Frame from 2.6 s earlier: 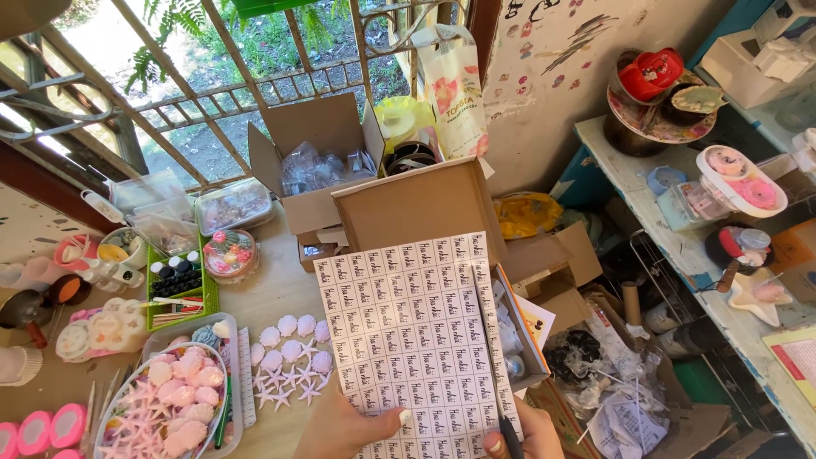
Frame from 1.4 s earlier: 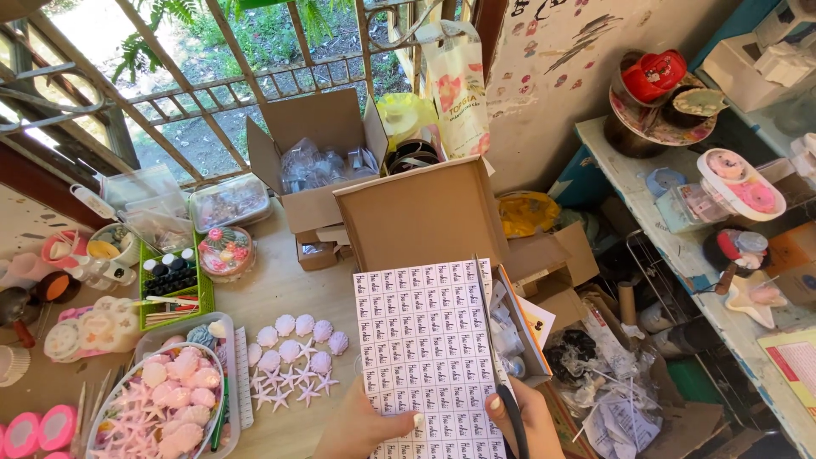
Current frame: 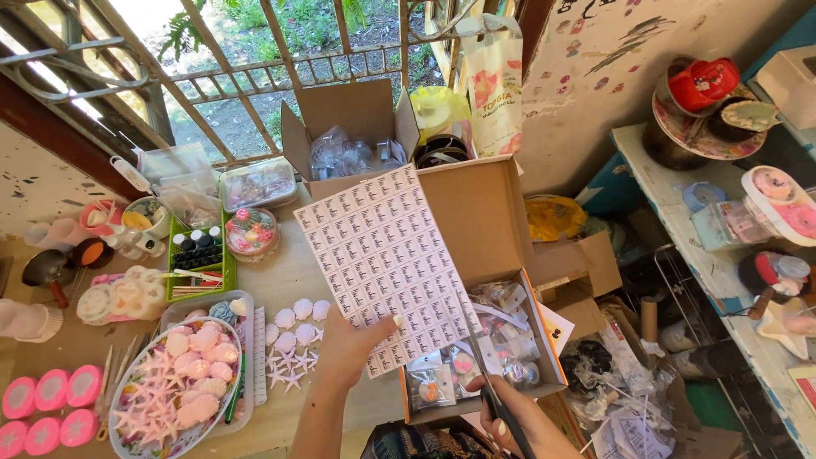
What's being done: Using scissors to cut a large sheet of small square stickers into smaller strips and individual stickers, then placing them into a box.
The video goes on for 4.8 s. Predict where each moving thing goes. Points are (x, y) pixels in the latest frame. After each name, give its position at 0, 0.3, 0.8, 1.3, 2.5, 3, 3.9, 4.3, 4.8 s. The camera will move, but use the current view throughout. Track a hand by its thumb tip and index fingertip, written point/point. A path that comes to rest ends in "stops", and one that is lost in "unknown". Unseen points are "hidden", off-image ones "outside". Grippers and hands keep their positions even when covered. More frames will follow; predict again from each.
black-handled scissors: (486, 379) (494, 380) (495, 379) (493, 376) (491, 376) (493, 378) (492, 388) (494, 392) (496, 398)
left hand: (391, 321)/(386, 291) (401, 320)/(400, 293) (401, 321)/(401, 294) (400, 322)/(400, 293) (399, 324)/(398, 297) (399, 326)/(396, 295) (400, 328)/(396, 293) (400, 332)/(394, 292) (403, 336)/(398, 297)
right hand: (500, 417)/(470, 389) (505, 418)/(474, 390) (504, 418)/(476, 385) (500, 420)/(478, 381) (503, 418)/(477, 383) (506, 422)/(477, 383) (498, 427)/(477, 399) (486, 440)/(480, 400) (484, 437)/(484, 401)

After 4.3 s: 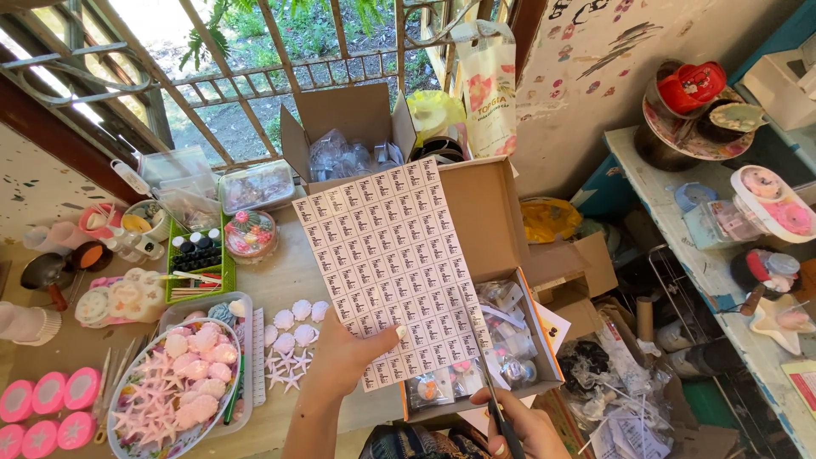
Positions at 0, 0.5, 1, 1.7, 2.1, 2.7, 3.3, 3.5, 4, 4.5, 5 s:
sheet of small square stickers: (386, 272) (390, 273) (417, 300) (438, 320) (438, 323) (447, 335) (441, 335) (452, 344) (453, 353) (443, 350) (448, 355)
black-handled scissors: (492, 390) (494, 397) (501, 394) (511, 382) (510, 393) (516, 385) (511, 388) (520, 378) (517, 374) (496, 367) (489, 367)
narrow sticker strip: hidden hidden (497, 311) (514, 314) (519, 320) (526, 330) (520, 332) (530, 342) (526, 349) (494, 338) (491, 353)
left hand: (398, 330)/(392, 291) (400, 334)/(395, 296) (417, 357)/(412, 308) (431, 374)/(431, 325) (432, 379)/(430, 326) (440, 388)/(439, 332) (437, 392)/(438, 336) (441, 400)/(446, 345) (441, 401)/(445, 349) (434, 390)/(438, 356) (442, 382)/(444, 367)
right hand: (484, 438)/(479, 399) (483, 435)/(482, 400) (494, 428)/(481, 393) (510, 417)/(491, 382) (508, 418)/(492, 374) (515, 415)/(516, 372) (502, 414)/(494, 370) (509, 406)/(496, 363) (504, 393)/(493, 366) (483, 369)/(474, 379) (482, 357)/(471, 379)

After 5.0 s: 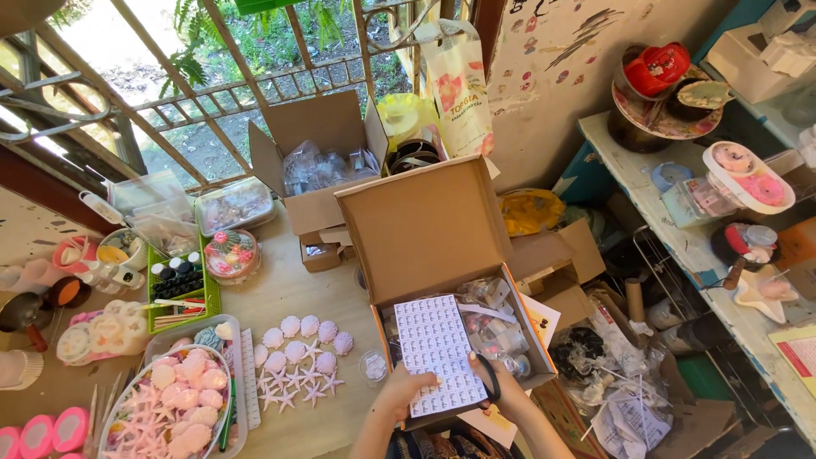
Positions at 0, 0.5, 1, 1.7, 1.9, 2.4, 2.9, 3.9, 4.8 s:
sheet of small square stickers: (440, 354) (395, 301) (406, 298) (393, 279) (391, 280) (387, 280) (386, 282) (410, 308) (413, 311)
black-handled scissors: (481, 362) (509, 374) (490, 383) (487, 380) (486, 377) (488, 386) (491, 392) stops
left hand: (436, 381)/(437, 367) (404, 338)/(403, 321) (407, 320)/(406, 299) (406, 330)/(406, 300) (405, 332)/(404, 300) (404, 332)/(402, 298) (405, 335)/(402, 301) (423, 359)/(419, 319) (425, 363)/(422, 321)
right hand: (473, 353)/(465, 376) (526, 388)/(491, 399) (502, 425)/(477, 385) (492, 423)/(474, 383) (491, 425)/(474, 383) (493, 425)/(477, 392) (487, 439)/(480, 395) (495, 430)/(482, 401) (483, 426)/(487, 380)

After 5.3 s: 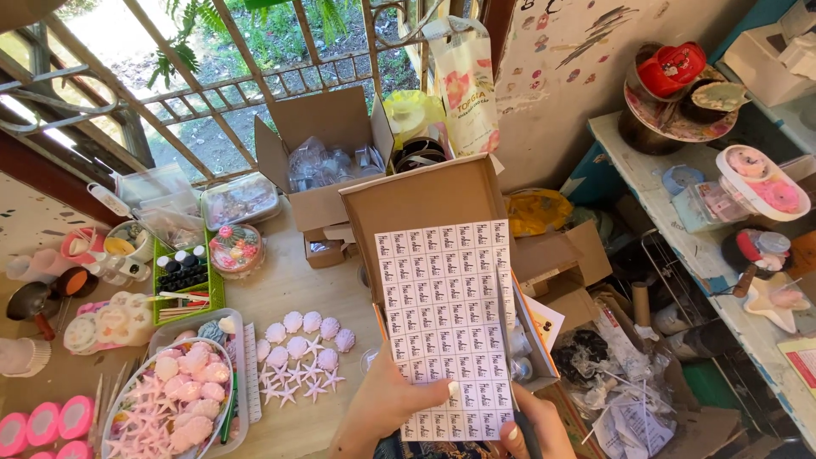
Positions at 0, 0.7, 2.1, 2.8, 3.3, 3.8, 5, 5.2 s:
sheet of small square stickers: (445, 334) (439, 337) (449, 363) (441, 363) (355, 303) (389, 275) (397, 285) (394, 287)
black-handled scissors: (513, 389) (508, 395) (508, 376) (477, 374) (514, 366) (483, 393) stops
narrow sticker strip: (509, 312) (502, 312) (503, 327) (482, 340) (472, 346) hidden hidden hidden
left hand: (449, 383)/(440, 326) (444, 389)/(444, 342) (451, 414)/(454, 360) (441, 390)/(442, 371) (379, 334)/(374, 313) (410, 322)/(410, 299) (418, 336)/(420, 309) (416, 338)/(420, 311)
right hand: (508, 421)/(495, 381) (494, 424)/(485, 389) (494, 389)/(485, 369) (469, 365)/(461, 392) (509, 377)/(497, 377) (494, 437)/(474, 409) (491, 431)/(471, 404) (490, 439)/(473, 407)

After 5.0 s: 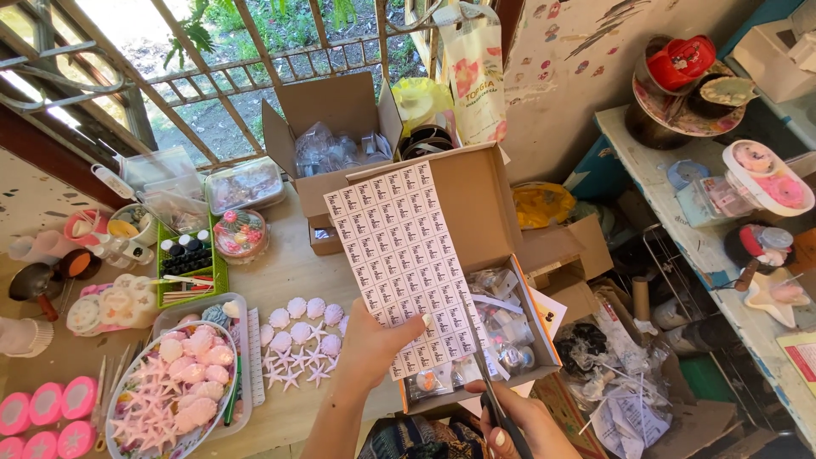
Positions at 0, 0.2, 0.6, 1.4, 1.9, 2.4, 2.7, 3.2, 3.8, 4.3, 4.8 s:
sheet of small square stickers: (402, 269) (399, 270) (396, 271) (398, 275) (434, 304) (433, 303) (432, 306) (458, 326) (450, 334) (468, 350) (464, 347)
black-handled scissors: (486, 377) (487, 381) (490, 388) (494, 392) (505, 391) (502, 392) (502, 394) (515, 397) (512, 399) (522, 391) (519, 390)
narrow sticker strip: hidden hidden hidden hidden (500, 311) (499, 311) (499, 311) (517, 315) (516, 324) (530, 340) (525, 340)
left hand: (422, 319)/(425, 293) (421, 321)/(424, 294) (419, 324)/(422, 295) (424, 329)/(424, 295) (450, 359)/(447, 318) (451, 360)/(450, 314) (451, 363)/(450, 316) (464, 381)/(463, 331) (468, 391)/(468, 342) (475, 406)/(473, 344) (472, 409)/(474, 347)
right hand: (493, 414)/(472, 388) (492, 422)/(474, 391) (488, 422)/(480, 399) (488, 441)/(486, 395) (503, 433)/(487, 390) (498, 432)/(487, 391) (492, 428)/(489, 387) (510, 425)/(496, 389) (508, 424)/(492, 384) (519, 418)/(518, 378) (511, 417)/(495, 377)

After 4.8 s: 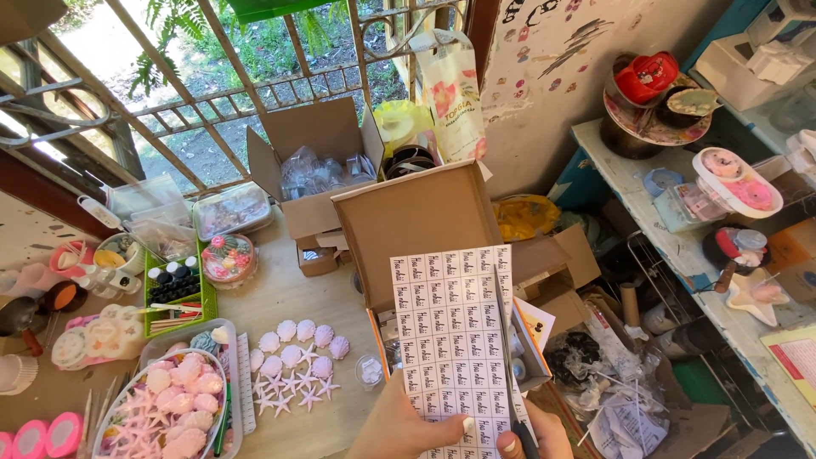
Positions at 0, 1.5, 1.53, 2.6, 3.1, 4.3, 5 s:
sheet of small square stickers: (454, 361) (445, 370) (444, 369) (381, 312) (395, 284) (395, 287) (402, 304)
black-handled scissors: (513, 402) (492, 384) (489, 382) (481, 392) (476, 382) (474, 385) (478, 398)
narrow sticker strip: (513, 351) (487, 347) (484, 346) hidden hidden hidden hidden
left hand: (465, 422)/(465, 360) (454, 416)/(454, 373) (453, 414)/(453, 372) (404, 339)/(399, 322) (424, 325)/(424, 304) (423, 327)/(424, 303) (427, 332)/(427, 304)
right hand: (505, 429)/(489, 390) (480, 392)/(472, 390) (477, 390)/(470, 391) (485, 421)/(471, 406) (485, 424)/(462, 396) (485, 430)/(461, 400) (475, 445)/(471, 411)

